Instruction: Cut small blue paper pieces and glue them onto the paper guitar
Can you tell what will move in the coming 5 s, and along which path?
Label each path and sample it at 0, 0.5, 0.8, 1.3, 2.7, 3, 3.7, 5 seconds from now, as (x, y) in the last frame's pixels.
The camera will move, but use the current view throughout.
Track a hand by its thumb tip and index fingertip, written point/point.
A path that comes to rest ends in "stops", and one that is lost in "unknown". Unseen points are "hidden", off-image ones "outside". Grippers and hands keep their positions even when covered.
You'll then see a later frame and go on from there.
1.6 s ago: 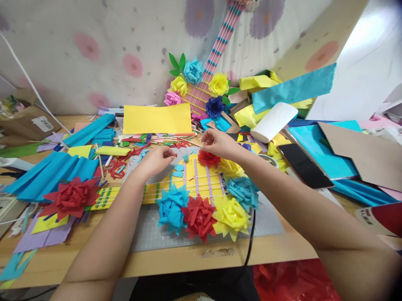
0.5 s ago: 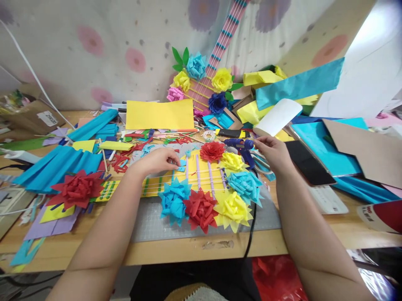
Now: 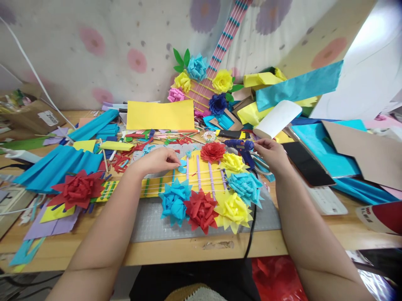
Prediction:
dark blue hot glue gun: (242, 145) (242, 145) (242, 145) (242, 145) (241, 146) (243, 138) (218, 145) (216, 146)
small blue paper piece: (183, 163) (183, 163) (183, 162) (183, 162) (181, 152) (182, 155) (187, 157) (187, 156)
left hand: (180, 167)/(178, 169) (181, 158)/(180, 161) (182, 159)/(183, 162) (180, 162)/(183, 163) (187, 154)/(181, 154) (189, 157)/(182, 157) (189, 158)/(184, 159) (191, 159)/(186, 162)
right hand: (250, 144)/(253, 145) (250, 145)/(252, 145) (250, 145)/(251, 145) (249, 145)/(251, 146) (238, 155)/(239, 152) (241, 145)/(243, 146) (213, 156)/(213, 152) (212, 156)/(211, 155)

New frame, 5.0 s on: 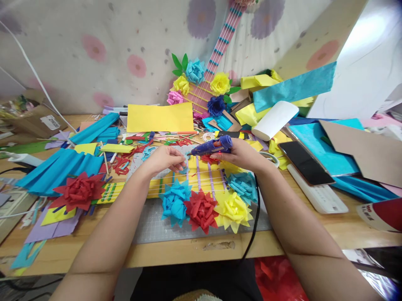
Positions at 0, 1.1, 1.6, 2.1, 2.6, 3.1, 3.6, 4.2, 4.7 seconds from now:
dark blue hot glue gun: (215, 146) (228, 139) (244, 140) (242, 140) (238, 139) stops
small blue paper piece: (187, 157) (181, 154) (178, 145) (175, 144) (184, 151) (183, 149) (182, 148) hidden hidden
left hand: (190, 159)/(185, 163) (185, 156)/(181, 158) (184, 143)/(178, 144) (183, 153)/(179, 143) (184, 157)/(180, 143) (184, 155)/(181, 141) (183, 154)/(178, 139) (190, 152)/(193, 151) (191, 160)/(192, 157)
right hand: (210, 157)/(210, 156) (224, 151)/(221, 145) (239, 146)/(241, 145) unknown

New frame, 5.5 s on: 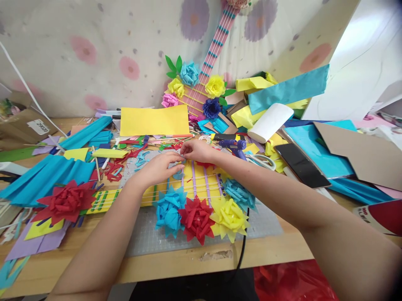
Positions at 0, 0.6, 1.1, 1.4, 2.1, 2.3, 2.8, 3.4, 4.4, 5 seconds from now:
small blue paper piece: hidden hidden hidden hidden (177, 169) (177, 169) (177, 169) (177, 169) (178, 170) (173, 154)
left hand: (184, 166)/(186, 162) (175, 166)/(180, 149) (173, 167)/(180, 150) (173, 166)/(179, 151) (171, 163)/(173, 149) (167, 160)/(169, 148) (174, 166)/(178, 151) (174, 165)/(176, 152) (179, 174)/(179, 176) (173, 156)/(171, 154)
right hand: (186, 157)/(181, 155) (191, 156)/(182, 152) (192, 158)/(182, 154) (191, 159)/(183, 154) (199, 153)/(187, 148) (210, 147)/(199, 141) (219, 148)/(210, 140) (247, 152)/(243, 147) (253, 155)/(245, 151) (234, 154)/(241, 153)

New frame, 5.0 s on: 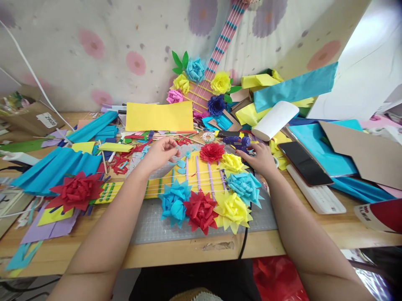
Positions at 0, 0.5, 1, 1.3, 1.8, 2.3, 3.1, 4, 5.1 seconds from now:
dark blue hot glue gun: (240, 143) (256, 130) (224, 140) (216, 143) (214, 146) (213, 146) (215, 144) (248, 128) (243, 147)
small blue paper piece: (178, 149) (182, 150) (185, 148) (187, 151) (186, 152) (186, 153) (188, 153) (184, 152) (176, 147)
left hand: (179, 151)/(176, 148) (186, 152)/(184, 152) (187, 154)/(183, 152) (189, 154)/(185, 156) (189, 153)/(185, 157) (188, 155)/(185, 158) (188, 156)/(187, 160) (188, 150)/(184, 154) (177, 149)/(168, 145)
right hand: (238, 151)/(245, 150) (248, 139)/(251, 140) (220, 151)/(216, 144) (214, 153)/(211, 149) (211, 155)/(211, 149) (211, 155)/(210, 149) (212, 152)/(211, 147) (240, 137)/(240, 133) (241, 153)/(246, 147)

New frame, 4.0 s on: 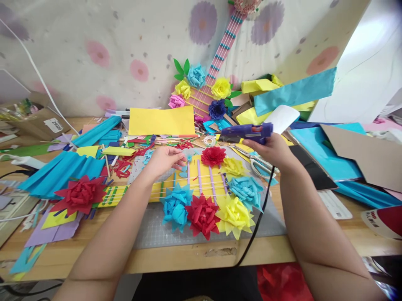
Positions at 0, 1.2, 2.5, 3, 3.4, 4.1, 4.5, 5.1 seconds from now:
dark blue hot glue gun: (249, 132) (244, 151) (240, 150) stops
small blue paper piece: (185, 156) (177, 151) (182, 156) (187, 158) stops
left hand: (189, 154)/(185, 158) (179, 153)/(170, 149) (180, 160)/(178, 154) (185, 160)/(186, 153) (186, 162)/(187, 153) (187, 155)/(188, 153) (187, 161)/(186, 151) (188, 163)/(187, 151)
right hand: (241, 141)/(241, 137) (243, 157)/(247, 151) (192, 158)/(184, 154) stops

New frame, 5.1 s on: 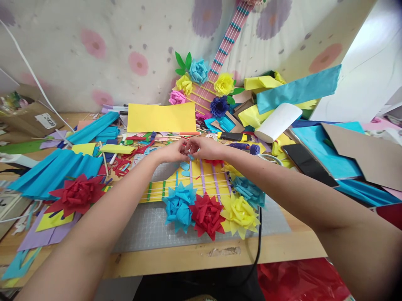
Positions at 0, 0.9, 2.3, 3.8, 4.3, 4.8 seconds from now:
left hand: (190, 161)/(189, 149) (193, 160)/(192, 146) (182, 151)/(179, 152) (181, 167)/(182, 165) (183, 166)/(184, 167) (184, 171)/(186, 171)
right hand: (195, 157)/(189, 151) (211, 147)/(205, 139) (245, 146)/(247, 142) (250, 145)/(249, 144) (252, 144)/(255, 141) (228, 152)/(227, 153)

